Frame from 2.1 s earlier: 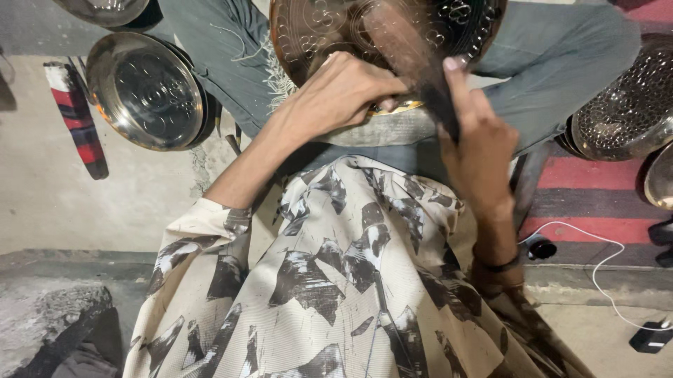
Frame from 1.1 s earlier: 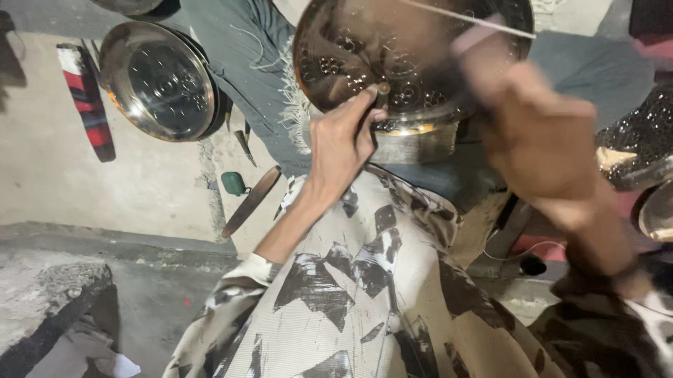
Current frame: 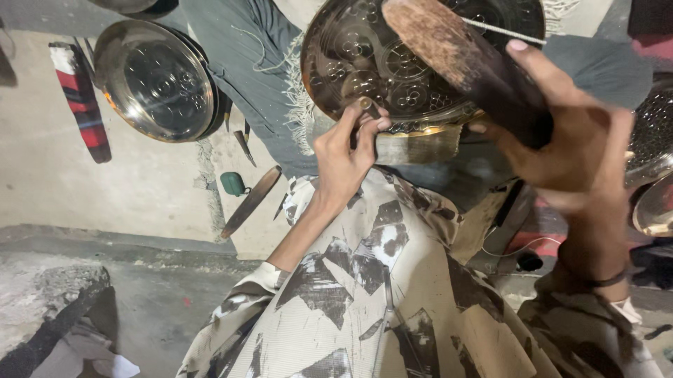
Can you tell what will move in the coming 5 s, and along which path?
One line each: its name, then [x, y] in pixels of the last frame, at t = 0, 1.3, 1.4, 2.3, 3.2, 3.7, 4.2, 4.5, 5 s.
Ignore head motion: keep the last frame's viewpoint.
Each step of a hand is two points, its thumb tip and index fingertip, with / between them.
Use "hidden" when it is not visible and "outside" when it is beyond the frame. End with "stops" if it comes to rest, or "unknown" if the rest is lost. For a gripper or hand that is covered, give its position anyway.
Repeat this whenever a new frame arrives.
engraved round brass plate: [419, 53] [419, 53] [419, 53] [419, 53] [423, 47] [424, 56] [405, 60] [411, 60] [449, 52]
wooden mallet stick: [471, 68] [412, 76] [433, 69] [578, 130] [574, 72] [626, 41] [664, 42] [667, 44] outside
small metal punch: [366, 108] [356, 118] [396, 104] [438, 121] [254, 37] [292, 15] [264, 20] [278, 24] [330, 12]
left hand: [372, 120]/[372, 101] [363, 117]/[370, 107] [387, 112]/[398, 99] [409, 131]/[431, 120] [281, 54]/[270, 35] [303, 44]/[300, 8] [275, 38]/outside [282, 40]/[277, 7] [340, 35]/outside
right hand: [496, 116]/[526, 64] [475, 108]/[483, 46] [485, 108]/[511, 53] [498, 154]/[511, 153] [499, 102]/[528, 100] [548, 42]/[583, 33] [535, 27]/[552, 43] [549, 27]/[570, 34] [592, 33]/[613, 17]

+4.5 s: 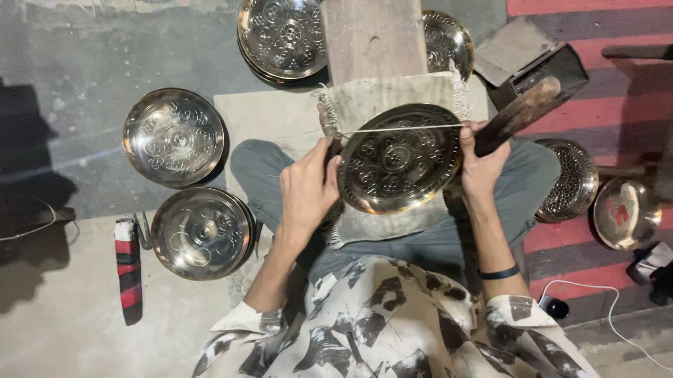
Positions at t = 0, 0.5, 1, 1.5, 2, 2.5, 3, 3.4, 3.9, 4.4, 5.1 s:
engraved round brass plate: [400, 158] [415, 149] [412, 146] [408, 157] [407, 152] [398, 155] [397, 162] stops
wooden mallet stick: [515, 118] [527, 99] [526, 91] [529, 127] [523, 122] [505, 128] [505, 166] [524, 159] [467, 165] [534, 167] [551, 165]
small metal punch: [333, 150] [358, 140] [347, 140] [340, 150] [338, 154] [334, 159] [417, 180] [427, 179] [437, 181] [455, 186] [443, 181]
left hand: [337, 157]/[332, 143] [364, 150]/[355, 133] [355, 151]/[342, 134] [345, 162]/[338, 147] [348, 164]/[337, 153] [348, 166]/[338, 159] [425, 187]/[424, 167] [423, 189]/[427, 172] [432, 186]/[438, 172] [441, 196]/[452, 180] [431, 189]/[443, 173]
right hand: [462, 125]/[473, 126] [483, 123]/[487, 115] [480, 120]/[488, 112] [479, 125]/[494, 119] [481, 126]/[490, 120] [468, 131]/[478, 128] [473, 169]/[502, 156] [502, 166]/[520, 142] [504, 180]/[487, 155] [506, 188]/[522, 150] [525, 170]/[563, 143]

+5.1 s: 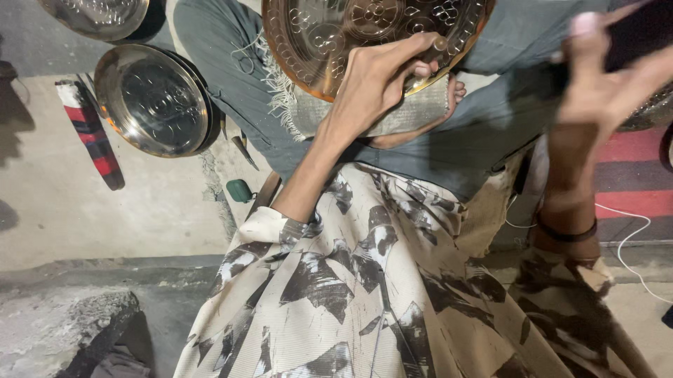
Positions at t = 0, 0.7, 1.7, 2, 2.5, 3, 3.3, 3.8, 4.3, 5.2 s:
wooden mallet stick: [636, 34] outside [486, 19] [583, 18] [487, 74] [481, 48] [467, 23] outside outside [479, 79]
small metal punch: [434, 50] [401, 48] [418, 53] [435, 57] [434, 63] [423, 61] [408, 57] [389, 51] [396, 52] [427, 74]
left hand: [414, 63]/[435, 35] [400, 65]/[403, 45] [411, 65]/[421, 34] [419, 70]/[436, 43] [419, 73]/[436, 53] [404, 66]/[427, 44] [400, 66]/[415, 41] [387, 67]/[389, 47] [390, 68]/[394, 43] [410, 83]/[431, 64]
right hand: [585, 40]/outside [530, 55]/outside [542, 52]/outside [536, 63]/outside [498, 102]/[512, 50] [520, 90]/[529, 17] [535, 55]/outside [516, 24]/outside [520, 25]/outside [506, 105]/[517, 54]

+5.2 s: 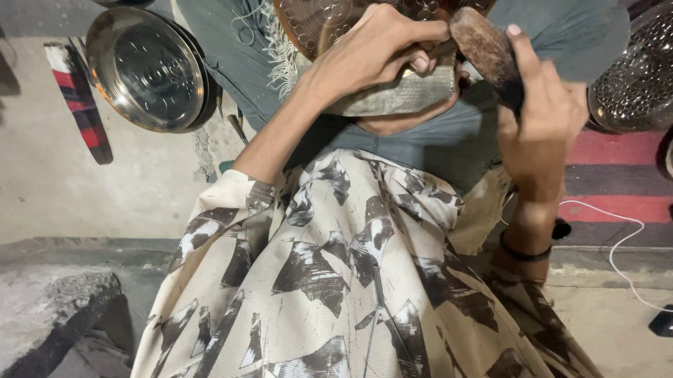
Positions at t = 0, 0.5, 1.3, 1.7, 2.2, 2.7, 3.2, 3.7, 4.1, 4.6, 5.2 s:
wooden mallet stick: [492, 58] [560, 41] outside outside outside [464, 31] [565, 35] [441, 11] outside outside [452, 14]
small metal punch: [440, 46] [439, 26] [406, 30] [391, 32] [410, 35] [425, 33] [440, 30] [419, 45] [383, 31] [377, 39] [412, 42]
left hand: [420, 56]/[445, 34] [420, 43]/[437, 11] [397, 40]/[399, 25] [391, 43]/[396, 20] [406, 42]/[415, 20] [402, 56]/[437, 37] [416, 46]/[432, 21] [389, 48]/[422, 26] [379, 46]/[381, 20] [373, 50]/[377, 33] [395, 54]/[410, 31]
right hand: [519, 88]/[535, 32] [506, 72]/[579, 15] outside outside [533, 3]/outside [494, 59]/[537, 12] [533, 50]/outside [497, 58]/outside [485, 6]/outside outside [491, 50]/outside

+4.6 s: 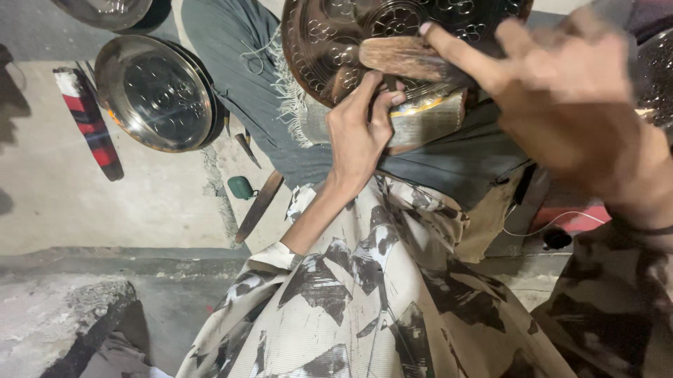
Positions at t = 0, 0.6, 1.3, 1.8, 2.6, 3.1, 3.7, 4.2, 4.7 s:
wooden mallet stick: [429, 61] [461, 71] [474, 104] [591, 118] [518, 91] [505, 46] [406, 30] [414, 23] [453, 82]
small metal punch: [387, 83] [421, 88] [434, 97] [445, 97] [436, 90] [414, 74] [376, 78] [407, 73] [421, 93]
left hand: [383, 93]/[387, 78] [404, 97]/[420, 79] [406, 101]/[435, 86] [405, 101]/[439, 88] [394, 99]/[427, 77] [391, 92]/[408, 68] [375, 95]/[376, 81] [391, 93]/[402, 82] [394, 98]/[426, 74]
right hand: [506, 60]/[450, 22] [499, 104]/[500, 52] [483, 137]/[506, 95] [520, 125]/[633, 100] [469, 106]/[474, 64] [467, 84]/[429, 35] [466, 58]/[412, 37] [494, 67]/[442, 34] [476, 108]/[510, 51]

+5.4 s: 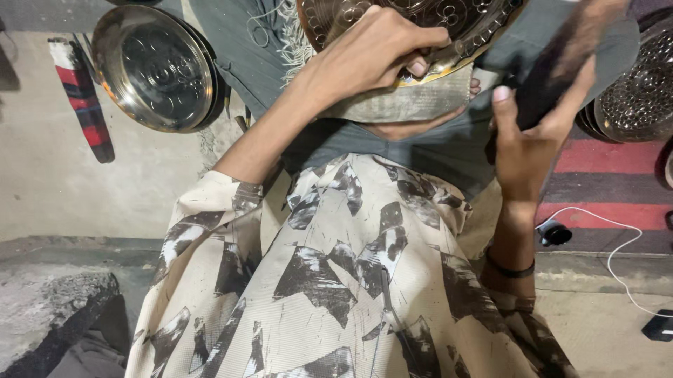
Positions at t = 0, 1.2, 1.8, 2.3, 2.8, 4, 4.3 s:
engraved round brass plate: [407, 3] [407, 3] [407, 3] outside [399, 24] stops
wooden mallet stick: [559, 65] [518, 8] [403, 12] [564, 3] [581, 48] [554, 49] [502, 58]
small metal punch: [448, 50] [416, 31] [377, 21] [335, 10] [422, 41] [451, 39] [450, 54]
left hand: [410, 56]/[442, 41] [392, 57]/[410, 25] [378, 60]/[378, 44] [355, 33]/[349, 2] [418, 59]/[432, 24] [431, 53]/[447, 29] [423, 62]/[455, 40]
right hand: [504, 94]/[594, 43] [499, 35]/outside outside [507, 28]/outside [551, 23]/[632, 7] [521, 79]/[563, 17] [507, 92]/[548, 36]

